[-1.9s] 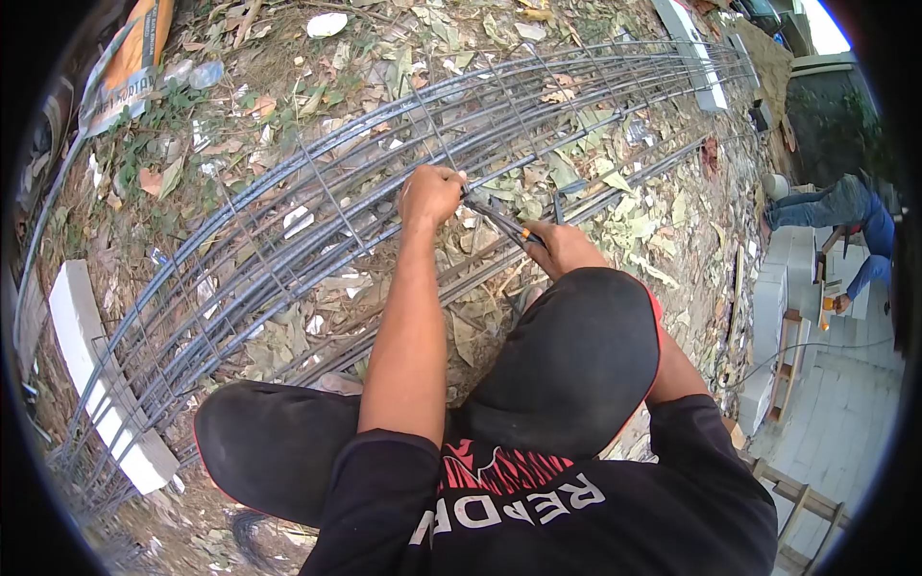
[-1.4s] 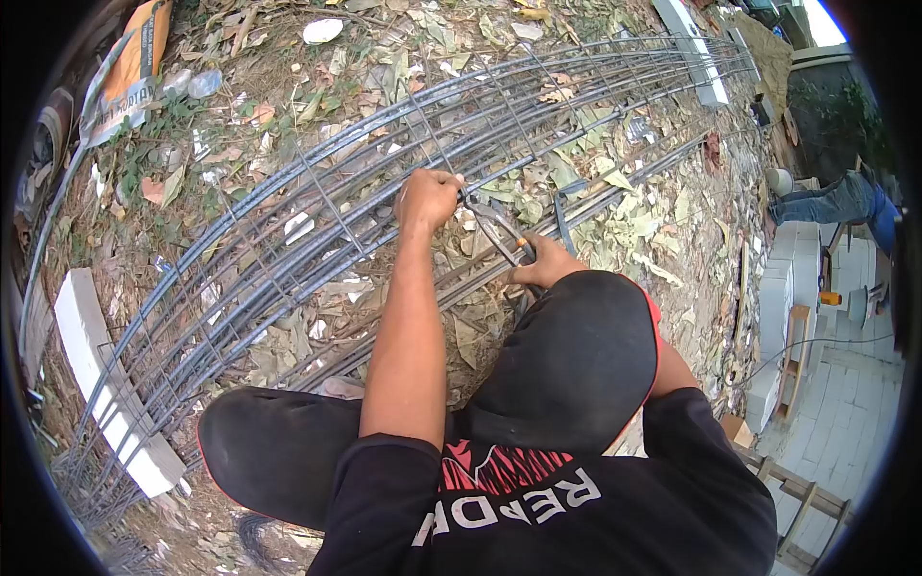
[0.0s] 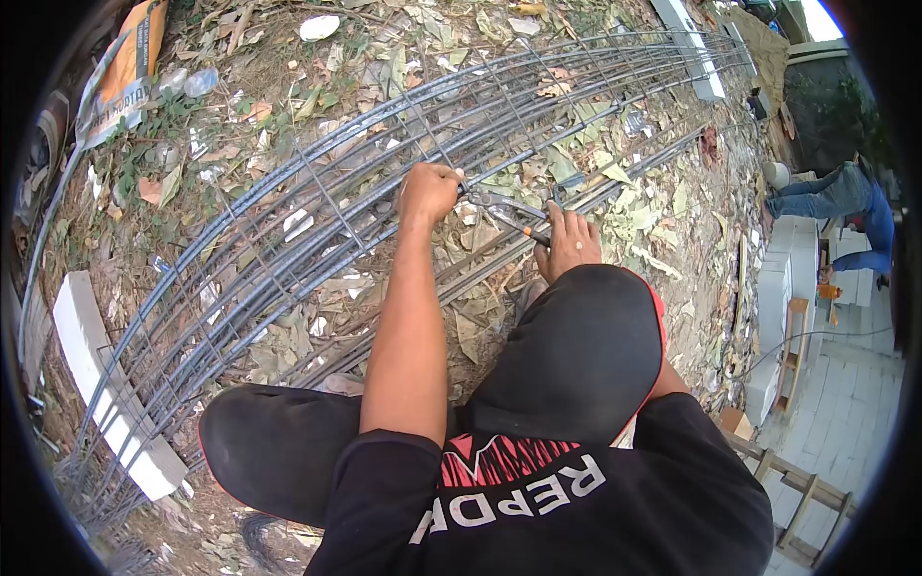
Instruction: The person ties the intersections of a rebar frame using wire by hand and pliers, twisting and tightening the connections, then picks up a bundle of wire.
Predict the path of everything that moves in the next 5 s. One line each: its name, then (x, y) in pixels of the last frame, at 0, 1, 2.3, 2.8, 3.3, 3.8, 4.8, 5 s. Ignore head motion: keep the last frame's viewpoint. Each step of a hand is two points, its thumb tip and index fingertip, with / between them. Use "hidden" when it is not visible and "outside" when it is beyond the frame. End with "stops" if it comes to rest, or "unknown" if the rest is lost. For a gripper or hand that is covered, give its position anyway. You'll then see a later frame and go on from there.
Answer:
black tying pliers with orange band: (509, 216) (503, 244) (538, 221) (535, 239) (531, 259) stops
thin length of tie wire: hidden hidden hidden (503, 212) (441, 213) (443, 206) (386, 288) (426, 312)
left hand: (459, 175)/(457, 179) (460, 170)/(455, 178) (492, 185)/(470, 208) (497, 184)/(481, 216) (409, 198)/(411, 217) (341, 243)/(354, 252) (338, 233)/(371, 228) (388, 254)/(405, 259)
right hand: (539, 245)/(553, 208) (525, 235)/(502, 274) (557, 238)/(567, 220) (504, 210)/(481, 221) (477, 241)/(481, 242) (523, 190)/(534, 197) (402, 300)/(385, 311) (441, 336)/(427, 331)

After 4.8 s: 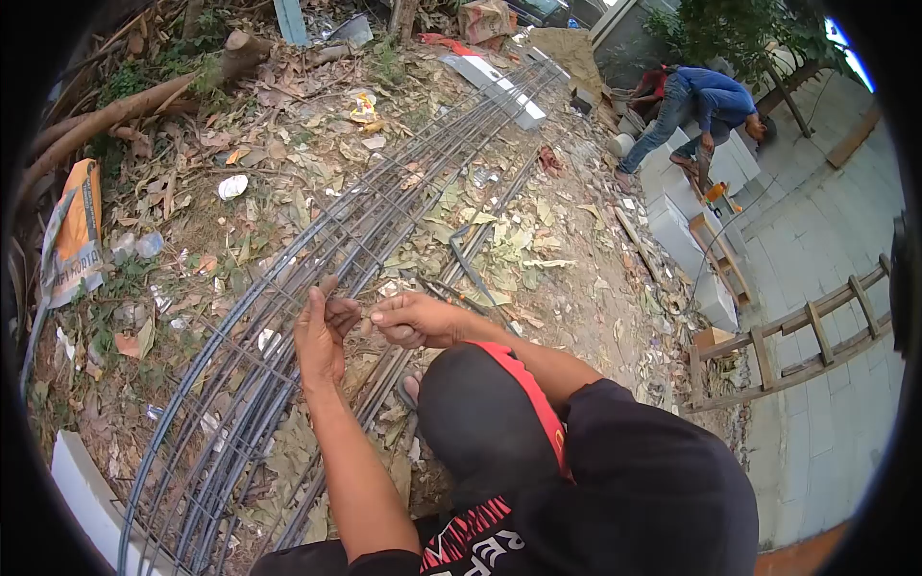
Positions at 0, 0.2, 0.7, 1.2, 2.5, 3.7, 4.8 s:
thin length of tie wire: (363, 315) (393, 329) (398, 346) (356, 350) (342, 321) (345, 321) (352, 309)
left hand: (322, 288)/(339, 286) (356, 295)/(367, 301) (368, 313)/(382, 325) (330, 327)/(331, 333) (340, 311)/(328, 327) stops
right hand: (376, 316)/(368, 332) (411, 339)/(401, 349) (411, 359)/(409, 374) (374, 351)/(373, 352) (342, 322)/(343, 331) (360, 326)/(359, 321) (369, 321)/(365, 306)

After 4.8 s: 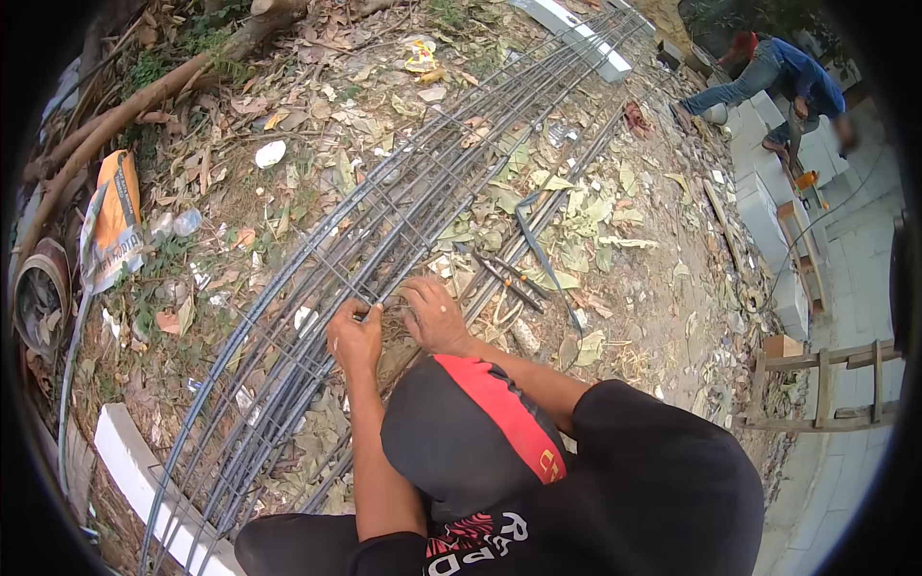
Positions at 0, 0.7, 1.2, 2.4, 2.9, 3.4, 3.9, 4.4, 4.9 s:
black tying pliers with orange band: (510, 281) (510, 281) (510, 281) (510, 281) (510, 281) (510, 281) (493, 270) (502, 275) (418, 303)
thin length of tie wire: (386, 300) (384, 309) hidden (369, 305) (377, 315) (385, 307) (372, 304) stops
left hand: (376, 307)/(364, 315) (376, 309)/(363, 313) (374, 315)/(361, 313) (369, 323)/(366, 316) (374, 308)/(373, 312) (374, 310)/(369, 312) (365, 291)/(364, 299) stops
right hand: (404, 313)/(400, 298) (394, 319)/(402, 292) (428, 350)/(427, 334) (364, 301)/(387, 325) (383, 312)/(384, 312) (396, 301)/(403, 303) (498, 285)/(506, 265) (495, 296)/(504, 283) (457, 322)/(445, 315)

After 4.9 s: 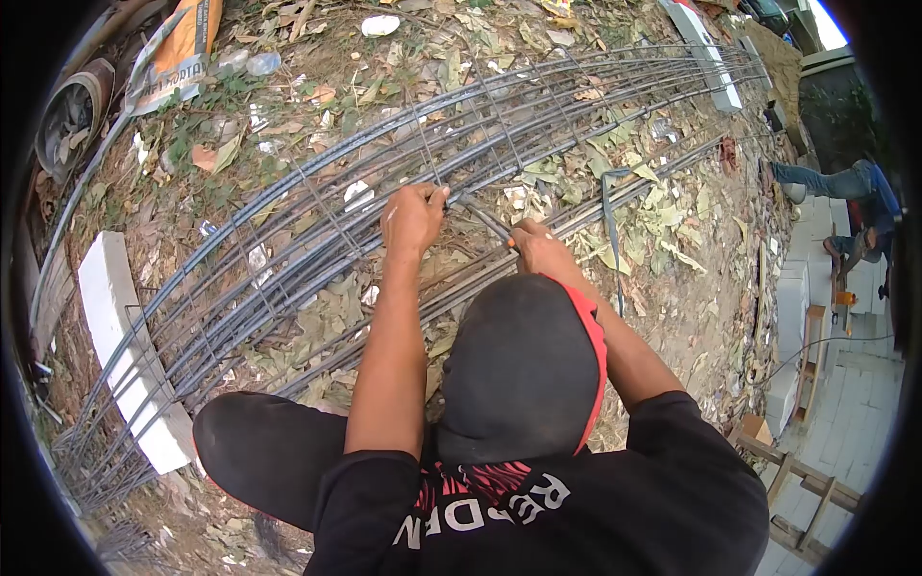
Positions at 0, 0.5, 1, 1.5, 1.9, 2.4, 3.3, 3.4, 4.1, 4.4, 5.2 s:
black tying pliers with orange band: (488, 220) (485, 227) (482, 250) (486, 234) (479, 231) (484, 240) (472, 245) (472, 249) (478, 243) (495, 232) (491, 236)
right hand: (526, 255)/(516, 243) (512, 258)/(510, 248) (501, 287)/(499, 280) (512, 261)/(499, 235) (515, 259)/(503, 235) (510, 264)/(517, 240) (469, 271)/(490, 250) (475, 271)/(485, 265) (496, 274)/(500, 279) (534, 254)/(537, 222) (509, 270)/(526, 240)

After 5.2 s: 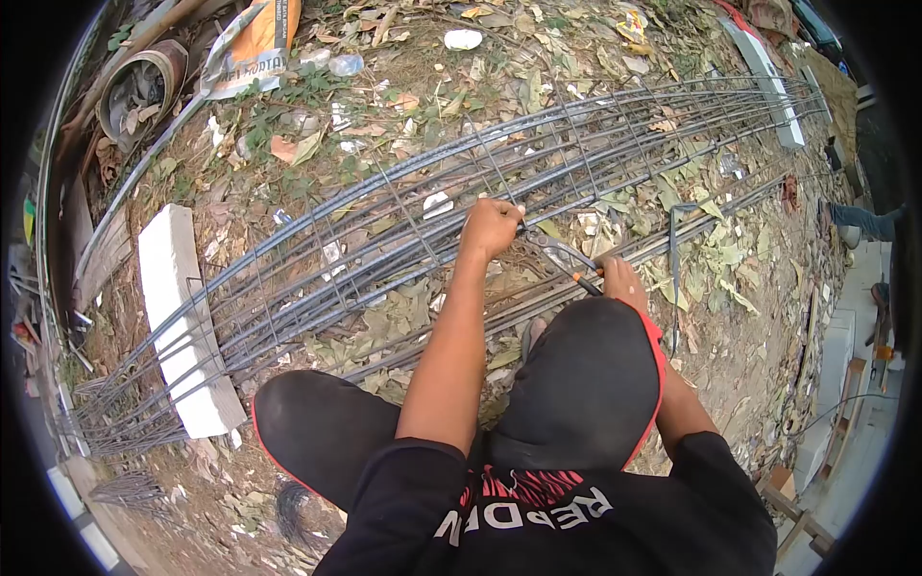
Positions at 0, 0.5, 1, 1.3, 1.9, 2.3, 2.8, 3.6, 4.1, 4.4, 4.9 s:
black tying pliers with orange band: (563, 259) (583, 270) stops
thin length of tie wire: (523, 225) (521, 224) (513, 239) (508, 249) (498, 268) (497, 311) (466, 303) (444, 270) (446, 269) (439, 255) (444, 260)
left hand: (521, 208)/(514, 214) (523, 207)/(512, 217) (490, 194)/(487, 205) (428, 255)/(414, 264) (442, 259)/(425, 253) (436, 263)/(430, 258) stops
right hand: (577, 294)/(596, 267) (595, 291)/(597, 278) (583, 237)/(596, 236) (587, 224)/(593, 228) (567, 263)/(558, 267) (578, 360)/(581, 361) (490, 322)/(492, 328) (447, 268)/(446, 275) (457, 281)/(457, 275) (447, 251)/(449, 245) (459, 250)/(460, 242)

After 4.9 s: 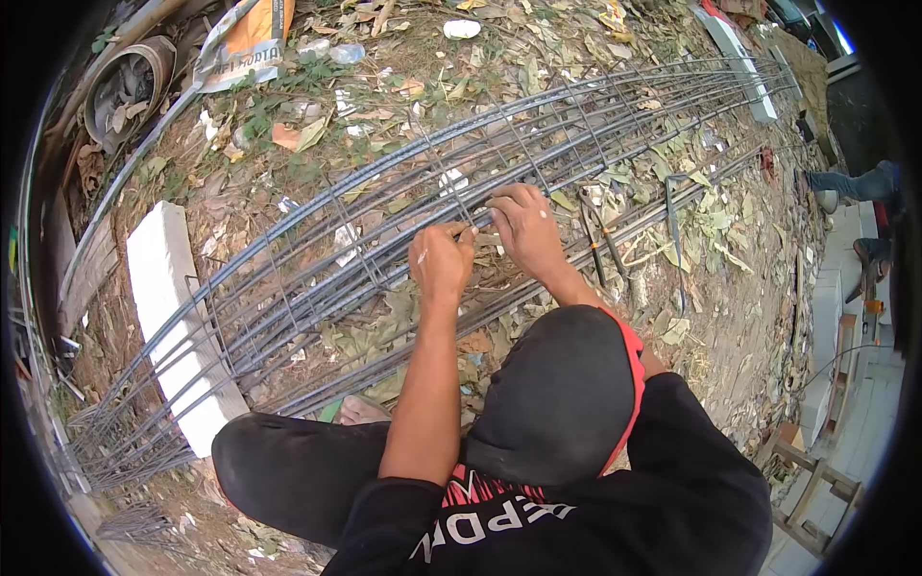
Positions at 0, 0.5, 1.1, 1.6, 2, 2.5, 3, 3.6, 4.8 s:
black tying pliers with orange band: (601, 242) (601, 242) (601, 242) (601, 242) (601, 242) (601, 242) (601, 242) (594, 232) (523, 265)
left hand: (471, 232)/(462, 227) (466, 229)/(459, 225) (468, 231)/(460, 226) (461, 232)/(461, 227) (472, 230)/(464, 232) (472, 229)/(464, 232) (473, 229)/(465, 232) (470, 208)/(461, 227) (476, 213)/(466, 224)
right hand: (497, 211)/(496, 205) (490, 240)/(492, 229) (477, 252)/(483, 253) (475, 231)/(474, 254) (482, 260)/(484, 257) (501, 249)/(489, 232) (467, 246)/(467, 263) (594, 254)/(609, 236) (543, 305)/(525, 256)

